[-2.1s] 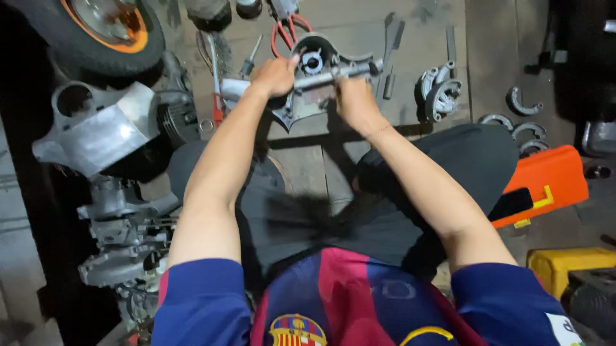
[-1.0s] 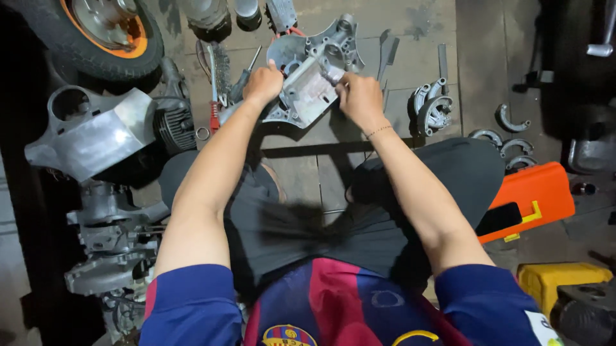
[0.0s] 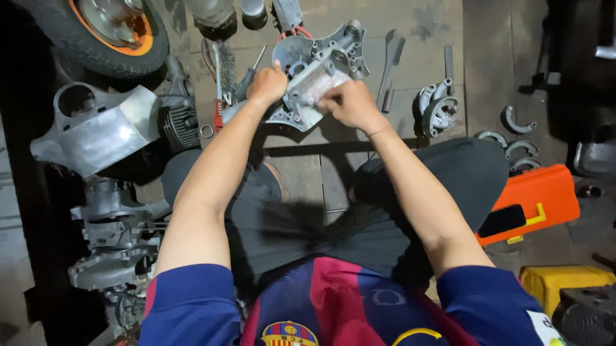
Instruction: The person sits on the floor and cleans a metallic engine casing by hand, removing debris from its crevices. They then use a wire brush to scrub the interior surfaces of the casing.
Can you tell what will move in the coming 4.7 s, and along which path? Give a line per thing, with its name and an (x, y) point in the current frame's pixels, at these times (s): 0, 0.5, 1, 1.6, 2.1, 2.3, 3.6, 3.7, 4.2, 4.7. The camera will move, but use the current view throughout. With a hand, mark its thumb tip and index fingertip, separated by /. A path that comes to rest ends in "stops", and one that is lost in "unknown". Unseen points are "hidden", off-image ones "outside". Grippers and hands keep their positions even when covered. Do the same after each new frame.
silver cast metal casing with tube: (312, 81) (309, 85) (314, 96) (303, 101) (306, 97) (306, 98) (311, 111) stops
small thin wire brush: (312, 104) (321, 96) (321, 92) (305, 103) (298, 102) (294, 108) (335, 71) stops
left hand: (277, 61)/(277, 81) (287, 66)/(281, 80) (308, 73)/(297, 91) (299, 61)/(295, 84) (297, 63)/(300, 79) (296, 66)/(299, 81) (297, 63)/(295, 73) (299, 62)/(293, 81) stops
right hand: (323, 102)/(319, 103) (331, 92)/(333, 95) (328, 88)/(331, 87) (308, 108)/(310, 104) (299, 103)/(300, 103) (296, 109)/(297, 111) (344, 60)/(345, 65) (337, 63)/(341, 64) (336, 75)/(338, 73) (339, 69)/(341, 70)

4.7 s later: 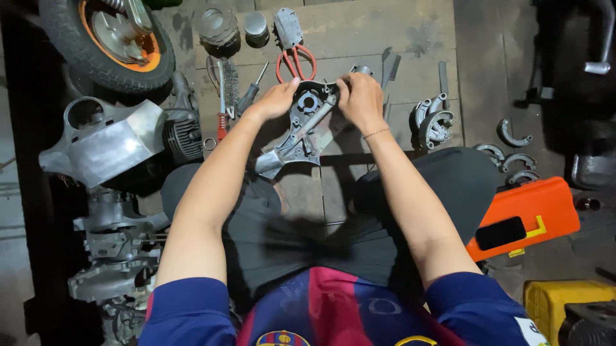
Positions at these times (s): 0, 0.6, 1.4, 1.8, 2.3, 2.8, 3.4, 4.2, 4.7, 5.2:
silver cast metal casing with tube: (311, 122) (309, 123) (314, 122) (316, 123) (322, 116) (319, 119) (318, 121) (312, 123) stops
small thin wire brush: (333, 86) (339, 84) (332, 88) (336, 85) (370, 69) (358, 80) (352, 92) (337, 86) (335, 87) (329, 88)
left hand: (300, 77)/(298, 92) (299, 78)/(297, 93) (300, 79)/(297, 94) (301, 80)/(297, 95) (299, 81)/(295, 94) (298, 80)/(295, 94) (300, 81)/(294, 96) (299, 81)/(291, 98) (301, 78)/(292, 103) (300, 78)/(290, 98)
right hand: (338, 83)/(341, 84) (348, 76)/(347, 78) (336, 84)/(337, 88) (340, 81)/(342, 81) (381, 51)/(376, 68) (365, 77)/(367, 79) (356, 91)/(355, 90) (344, 76)/(346, 83) (337, 69)/(346, 88) (331, 92)/(331, 89)

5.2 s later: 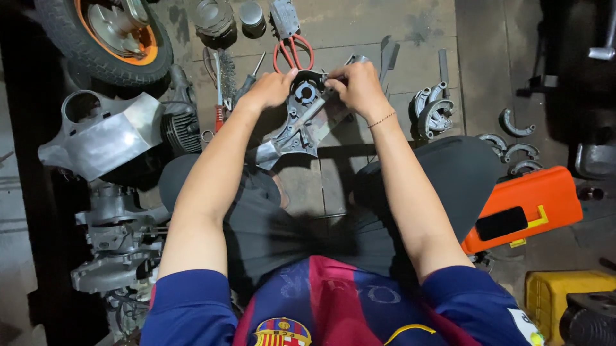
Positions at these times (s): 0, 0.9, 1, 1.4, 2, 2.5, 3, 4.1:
small thin wire brush: (326, 78) (326, 53) (328, 47) (317, 35) (314, 30) (308, 36) (315, 33) (326, 32)
left hand: (297, 68)/(288, 89) (305, 67)/(304, 58) (318, 60)/(315, 54) (323, 41)/(324, 36) (310, 28)/(312, 23) (307, 32)/(305, 31) (311, 24)/(319, 22) (313, 32)/(316, 22)
right hand: (328, 81)/(328, 79) (334, 57)/(334, 54) (333, 50)/(335, 46) (324, 52)/(327, 44) (318, 46)/(324, 41) (315, 55)/(317, 50) (314, 50)/(325, 47) (326, 48)/(334, 42)

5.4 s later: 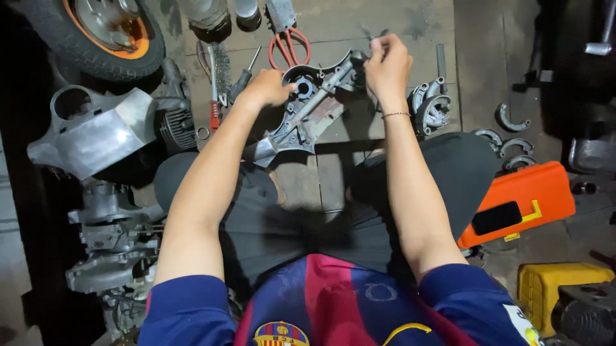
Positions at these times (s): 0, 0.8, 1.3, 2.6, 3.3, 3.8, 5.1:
small thin wire brush: (370, 38) (361, 86) (355, 87) (355, 71) stops
left hand: (297, 85)/(285, 85) (291, 86)/(282, 86) (290, 88)/(281, 86) (288, 87)/(280, 86) (288, 90)/(281, 86) stops
right hand: (376, 41)/(373, 48) (364, 88)/(372, 88) (357, 89)/(369, 83) (362, 72)/(359, 74) (355, 75)/(362, 80) (364, 64)/(350, 77) (356, 77)/(359, 77)

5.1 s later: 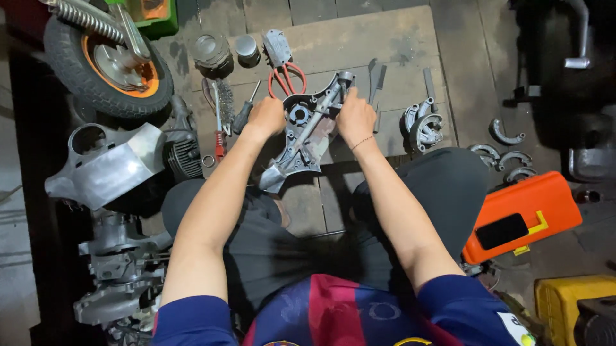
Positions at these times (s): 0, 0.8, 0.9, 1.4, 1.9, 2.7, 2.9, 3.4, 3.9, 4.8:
silver cast metal casing with tube: (307, 132) (307, 129) (307, 129) (307, 128) (304, 131) (304, 125) (309, 116) (315, 86) (305, 78) (305, 77)
small thin wire brush: (345, 91) (343, 89) (345, 88) (348, 98) (324, 109) (314, 103) (320, 92) (346, 100) (338, 123) (328, 129)
left hand: (282, 118)/(277, 115) (284, 118)/(277, 116) (285, 118)/(277, 115) (284, 110)/(280, 111) (289, 107)/(285, 105) (295, 112)/(286, 131) (298, 106)/(295, 128) (289, 91)/(299, 101) (298, 79)/(318, 85) (311, 78)/(325, 82)
right hand: (347, 100)/(350, 100) (349, 87)/(339, 101) (351, 86)/(341, 95) (354, 98)/(364, 101) (327, 110)/(332, 114) (322, 106)/(327, 115) (323, 92)/(328, 105) (359, 99)/(357, 108) (349, 120)/(349, 127) (331, 138)/(343, 149)

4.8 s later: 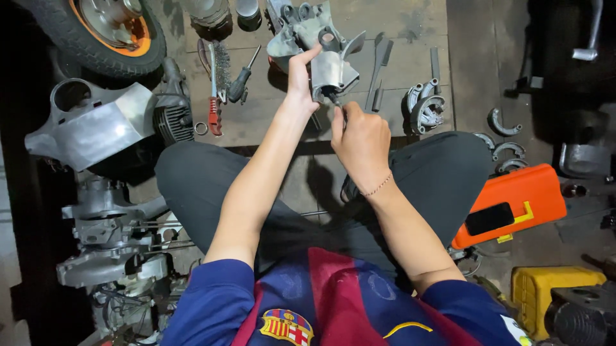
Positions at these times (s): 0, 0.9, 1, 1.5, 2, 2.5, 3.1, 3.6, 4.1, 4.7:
silver cast metal casing with tube: (314, 43) (317, 51) (317, 50) (318, 53) (319, 55) (318, 45) (305, 30) (309, 36) (311, 36) (306, 32)
small thin wire brush: (335, 100) (347, 122) (348, 121) (342, 113) (340, 120) (380, 90) (347, 79) (318, 87) stops
left hand: (321, 44)/(335, 51) (332, 63)/(335, 70) (331, 62)/(333, 69) (334, 65)/(335, 71) (335, 70)/(333, 76) (325, 59)/(319, 68) (294, 23)/(322, 21) (303, 31)/(328, 32) (301, 32)/(326, 36) (295, 30)/(312, 33)
right hand: (338, 111)/(349, 123) (359, 128)/(368, 149) (359, 127)/(376, 149) (346, 120)/(353, 130) (352, 127)/(354, 133) (380, 92)/(383, 113) (362, 83)/(359, 71) (317, 98)/(322, 102) (319, 98)/(326, 107) (334, 100)/(346, 114)

